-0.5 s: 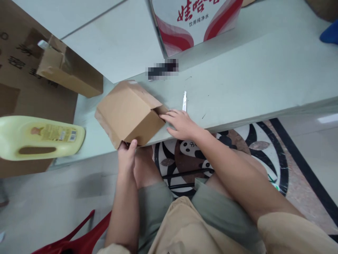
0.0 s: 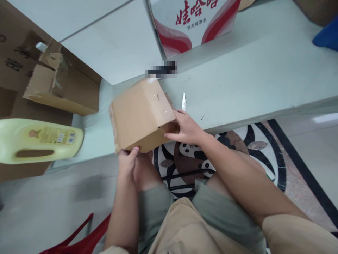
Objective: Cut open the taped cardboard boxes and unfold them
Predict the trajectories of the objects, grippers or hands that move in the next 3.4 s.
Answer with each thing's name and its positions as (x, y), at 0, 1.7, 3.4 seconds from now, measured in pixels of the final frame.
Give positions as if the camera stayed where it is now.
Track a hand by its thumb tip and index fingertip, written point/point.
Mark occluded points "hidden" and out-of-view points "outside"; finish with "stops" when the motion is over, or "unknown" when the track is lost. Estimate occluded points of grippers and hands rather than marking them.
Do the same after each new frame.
small brown cardboard box: (143, 116) (143, 145) outside
left hand: (137, 146)/(132, 140) (106, 147)/(111, 142) (117, 105)/(125, 105)
right hand: (165, 134)/(162, 120) (176, 118)/(174, 118) outside/(329, 25)

